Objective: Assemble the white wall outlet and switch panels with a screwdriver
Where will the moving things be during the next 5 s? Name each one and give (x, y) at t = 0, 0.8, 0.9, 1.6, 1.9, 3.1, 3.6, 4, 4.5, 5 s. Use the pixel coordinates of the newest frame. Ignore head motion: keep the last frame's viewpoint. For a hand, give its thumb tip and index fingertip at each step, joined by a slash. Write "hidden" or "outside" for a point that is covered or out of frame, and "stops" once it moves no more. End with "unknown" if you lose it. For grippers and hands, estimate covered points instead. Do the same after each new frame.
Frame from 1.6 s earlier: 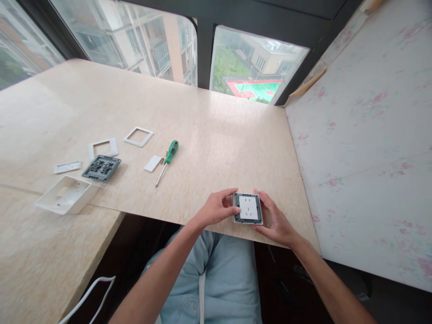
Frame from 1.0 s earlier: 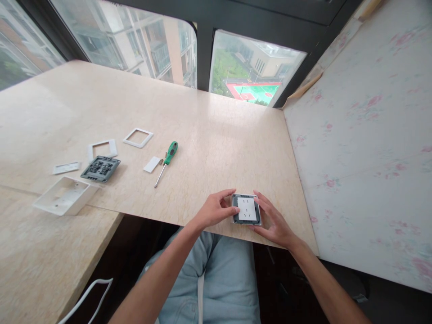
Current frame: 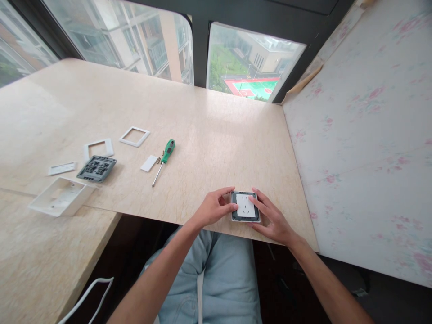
left hand: (238, 207)/(235, 189) (236, 200)/(234, 189) (235, 200)/(235, 189) (236, 200)/(236, 190) (236, 200)/(236, 191) (236, 199)/(235, 189) (241, 211)/(232, 186) (240, 224)/(234, 188) stops
right hand: (250, 221)/(250, 197) (251, 221)/(250, 198) (251, 221)/(250, 197) (251, 221)/(251, 197) (250, 220)/(251, 196) (249, 223)/(257, 193) (249, 228)/(257, 192) (256, 221)/(257, 198) stops

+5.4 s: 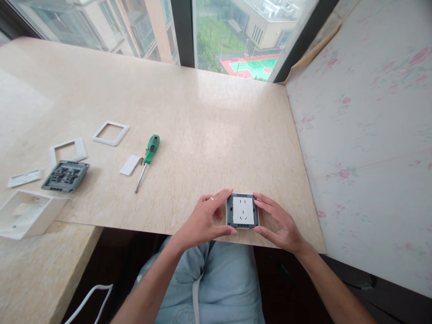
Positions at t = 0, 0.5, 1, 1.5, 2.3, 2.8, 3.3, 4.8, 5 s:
left hand: (239, 234)/(234, 192) (238, 225)/(234, 191) (237, 226)/(234, 191) (238, 228)/(234, 191) (233, 210)/(233, 192) (233, 211)/(232, 191) (232, 210)/(231, 188) (201, 196)/(210, 193) (198, 196)/(209, 190)

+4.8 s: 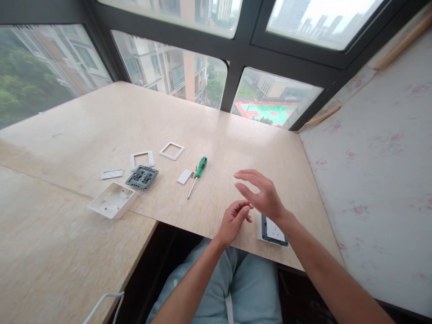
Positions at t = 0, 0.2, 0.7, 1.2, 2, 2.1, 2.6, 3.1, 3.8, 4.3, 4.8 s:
white wall outlet with gray frame on mounting box: (273, 230) (273, 230) (273, 230) (273, 230) (273, 230) (273, 230) (272, 226) (263, 222) (257, 219) stops
small metal screw: hidden hidden hidden hidden (237, 174) (264, 182) (296, 234) (290, 230) (278, 221) stops
left hand: (250, 206)/(252, 206) (247, 205)/(251, 204) (247, 206)/(251, 209) (247, 206)/(250, 209) (253, 214)/(250, 205) (259, 224)/(252, 203) (263, 244)/(264, 197) (254, 234)/(258, 194) (255, 231)/(254, 200) (257, 233)/(254, 201) (257, 233)/(254, 200)
right hand: (238, 182)/(233, 177) (205, 166)/(201, 166) (198, 167)/(194, 167) (194, 164)/(194, 169) (240, 170)/(237, 173) (271, 179)/(268, 181) (305, 232)/(299, 233) (297, 227)/(291, 230) (283, 221)/(279, 224) (278, 224)/(276, 226) (279, 223)/(277, 225)

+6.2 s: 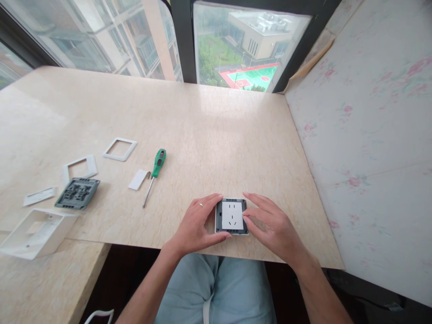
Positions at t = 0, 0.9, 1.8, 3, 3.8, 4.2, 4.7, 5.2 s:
right hand: (249, 215)/(241, 217) (249, 214)/(240, 218) (248, 214)/(240, 218) (245, 213)/(245, 219) (247, 212)/(244, 214) (245, 213)/(243, 216) (243, 233)/(241, 203) (243, 233)/(241, 199)

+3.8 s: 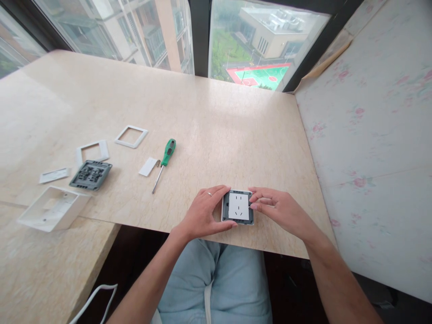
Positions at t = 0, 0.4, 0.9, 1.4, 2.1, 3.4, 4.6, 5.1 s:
left hand: (236, 226)/(232, 188) (237, 226)/(231, 188) (237, 227)/(231, 187) (236, 229)/(231, 185) (236, 231)/(231, 186) (233, 225)/(231, 188) (234, 224)/(230, 184) (192, 197)/(191, 179)
right hand: (252, 204)/(250, 206) (251, 204)/(249, 207) (247, 223)/(246, 195) (247, 223)/(247, 192) (248, 224)/(247, 193) (244, 223)/(251, 191) (242, 222)/(251, 191) (251, 215)/(255, 191)

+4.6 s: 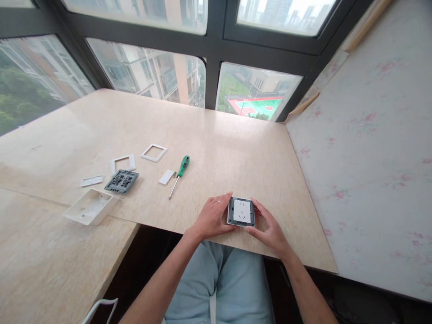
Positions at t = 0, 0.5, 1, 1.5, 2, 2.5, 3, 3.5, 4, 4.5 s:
small white switch rocker plate: (166, 176) (166, 176) (168, 175) hidden hidden hidden hidden (153, 173) stops
small metal screw: hidden hidden hidden (173, 175) (174, 176) (171, 175) (170, 175) (200, 172) (233, 204) (235, 206)
left hand: (238, 228)/(235, 192) (205, 200)/(204, 186) (173, 175)/(177, 173) (161, 173)/(167, 172) (174, 172)/(175, 176) (175, 172)/(174, 167) (174, 167)/(171, 164) (199, 171)/(202, 169) (233, 202)/(237, 204) (233, 206)/(237, 208)
right hand: (245, 226)/(252, 200) (253, 220)/(255, 200) (261, 214)/(258, 207) (260, 214)/(258, 209) (260, 214)/(258, 210) (260, 214)/(258, 211) (261, 214)/(257, 211) (261, 215)/(257, 210) (250, 223)/(255, 202) (250, 224)/(255, 202)

